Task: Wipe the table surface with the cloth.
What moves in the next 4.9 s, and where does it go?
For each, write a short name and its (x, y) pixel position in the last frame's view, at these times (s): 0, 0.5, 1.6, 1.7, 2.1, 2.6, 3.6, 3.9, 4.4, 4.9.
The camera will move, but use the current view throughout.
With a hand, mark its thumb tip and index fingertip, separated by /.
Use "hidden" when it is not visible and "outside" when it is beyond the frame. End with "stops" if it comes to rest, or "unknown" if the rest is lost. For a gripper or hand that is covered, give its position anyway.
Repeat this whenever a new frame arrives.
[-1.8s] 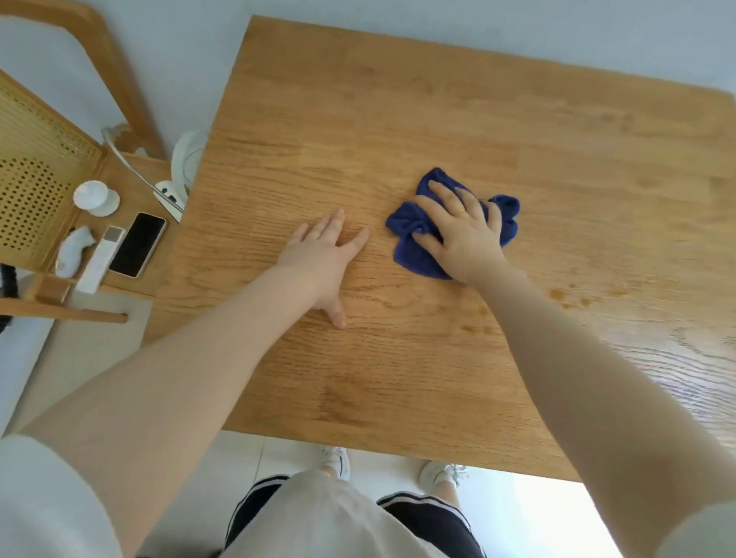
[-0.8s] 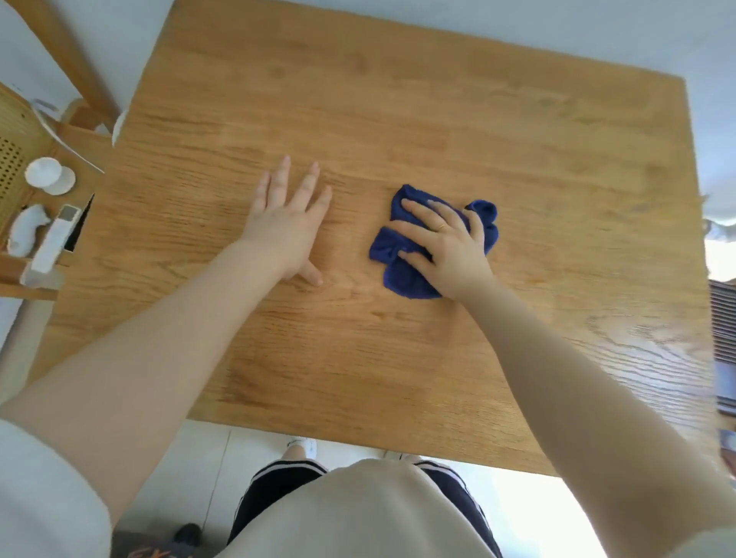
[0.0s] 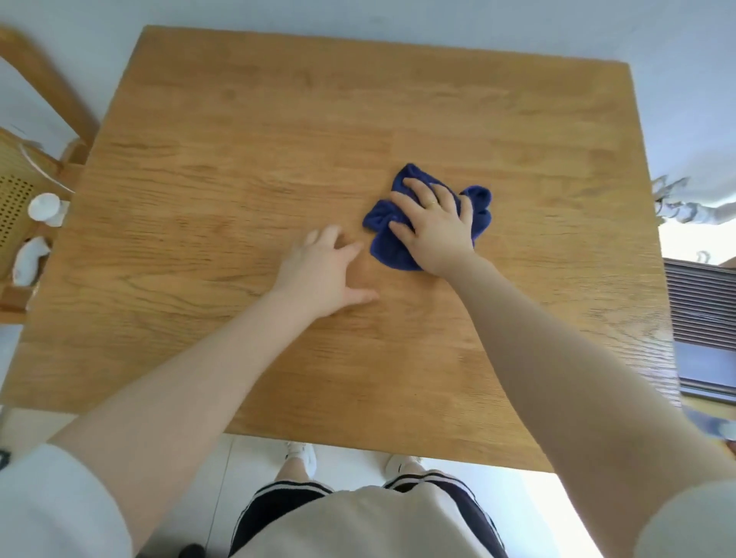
blue cloth: (423, 216) (461, 218) (488, 216) (490, 242) (508, 195) (522, 195) (615, 253) (631, 279) (634, 303) (625, 330)
left hand: (382, 290)/(361, 234) (390, 326)/(360, 236) (393, 325)/(388, 233) (392, 325)/(386, 233) (393, 321)/(386, 230) (389, 323)/(378, 233) (552, 337)/(507, 243) (555, 338)/(512, 244) (551, 339)/(510, 246) (545, 358)/(510, 285)
right hand: (393, 217)/(391, 194) (433, 225)/(425, 195) (461, 211)/(461, 185) (463, 239)/(461, 212) (477, 192)/(475, 169) (493, 196)/(487, 175) (598, 258)/(575, 236) (611, 286)/(592, 260) (616, 313)/(593, 286) (592, 334)/(583, 298)

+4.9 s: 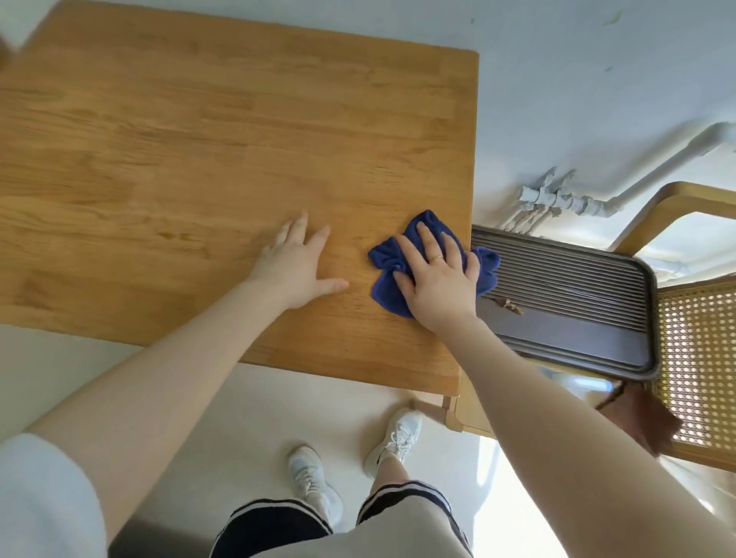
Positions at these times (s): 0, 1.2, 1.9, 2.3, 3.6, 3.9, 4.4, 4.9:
blue cloth: (429, 263) (324, 301) (296, 309) (281, 287) (251, 274) (202, 272) (173, 272) (132, 244)
left hand: (348, 280)/(327, 217) (242, 325)/(193, 241) (239, 325)/(193, 243) (207, 321)/(195, 242) (167, 301)/(170, 226) (92, 291)/(70, 211) (76, 293)/(38, 206) (41, 296)/(34, 208)
right hand: (397, 264)/(399, 236) (291, 317)/(293, 286) (266, 331)/(268, 305) (245, 298)/(251, 267) (209, 290)/(231, 254) (160, 283)/(177, 246) (142, 280)/(150, 252) (104, 257)/(110, 219)

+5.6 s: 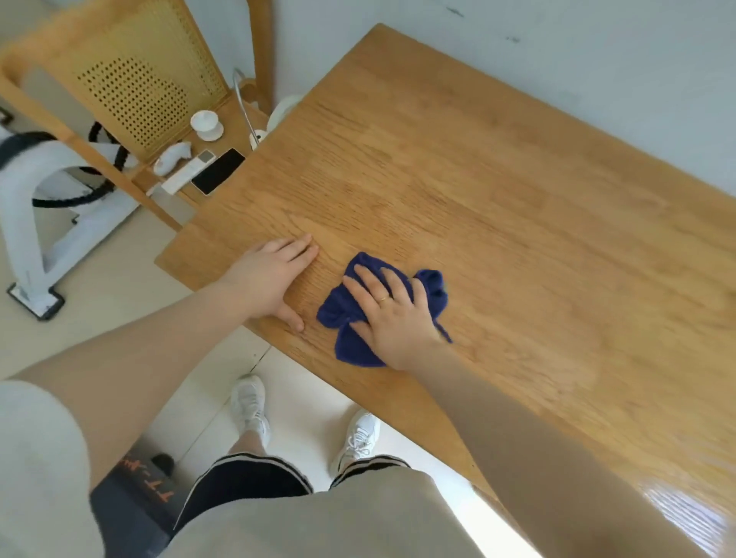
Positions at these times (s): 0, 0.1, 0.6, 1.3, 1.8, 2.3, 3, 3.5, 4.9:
blue cloth: (377, 308) (395, 264) (369, 265) (258, 246) (210, 255) (219, 271) (270, 292) (368, 344) (571, 492)
left hand: (309, 327)/(320, 236) (310, 325)/(320, 235) (268, 276)/(302, 229) (223, 208)/(255, 173) (182, 193)/(221, 175) (168, 269)/(230, 198) (205, 282)/(245, 217) (302, 335)/(344, 275) (478, 456)/(515, 379)
right hand: (355, 320)/(357, 287) (365, 265)/(373, 229) (340, 259)/(357, 225) (231, 245)/(249, 220) (183, 260)/(204, 238) (187, 266)/(227, 251) (245, 271)/(285, 259) (343, 328)/(372, 308) (544, 473)/(569, 445)

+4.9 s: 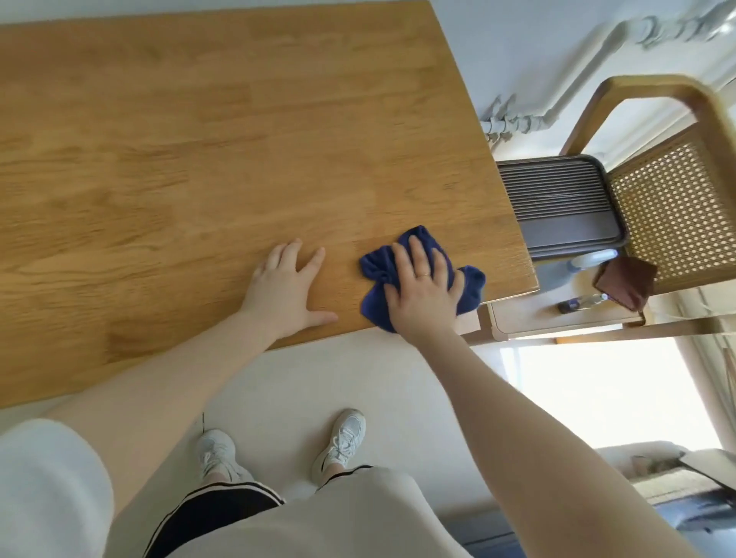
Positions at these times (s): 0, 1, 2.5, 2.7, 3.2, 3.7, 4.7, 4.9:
blue cloth: (416, 280) outside outside outside outside outside outside outside
left hand: (340, 312)/(324, 240) outside outside outside outside outside outside outside
right hand: (391, 283)/(397, 252) outside outside outside outside outside outside outside

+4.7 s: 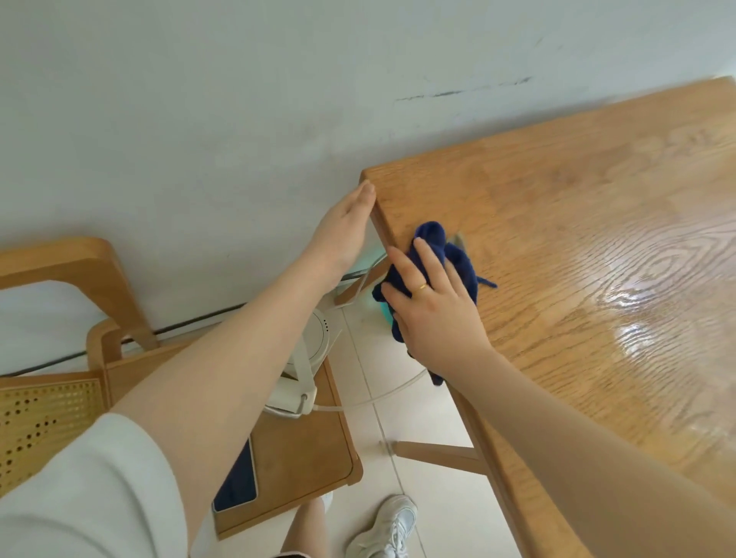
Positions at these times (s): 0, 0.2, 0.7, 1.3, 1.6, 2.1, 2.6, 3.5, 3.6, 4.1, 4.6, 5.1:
blue cloth: (428, 291) (415, 262) (454, 359) (489, 417) outside outside outside outside (731, 545) outside outside outside
left hand: (374, 184)/(382, 180) (373, 182)/(383, 181) (394, 260)/(402, 247) (463, 428)/(463, 389) (524, 491)/(523, 441) (545, 538)/(525, 463) outside/(616, 530) outside outside outside outside outside
right hand: (404, 315)/(393, 289) (389, 282)/(391, 276) (432, 392)/(428, 381) (461, 429)/(447, 393) outside outside outside outside (727, 532)/outside outside outside outside

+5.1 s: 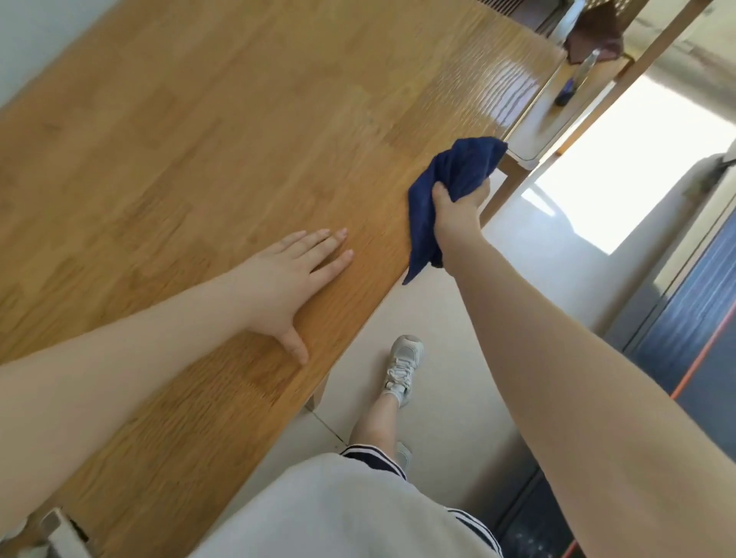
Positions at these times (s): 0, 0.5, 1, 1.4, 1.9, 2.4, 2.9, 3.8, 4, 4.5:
blue cloth: (447, 194) (507, 115) (528, 92) (542, 62) (513, 62) (478, 54) (469, 51) (428, 16) outside outside
left hand: (317, 364)/(354, 243) (428, 155)/(455, 87) (445, 153)/(479, 56) (513, 94)/(501, 23) (513, 113)/(450, 22) (525, 87)/(449, 29) (508, 81)/(421, 5) (510, 77)/(410, 21) (509, 78)/(413, 23) outside
right hand: (437, 181)/(482, 177) (500, 102)/(542, 97) (520, 73)/(546, 79) (539, 44)/(550, 58) (498, 35)/(485, 40) (464, 32)/(449, 13) (445, 25)/(432, 5) outside outside outside

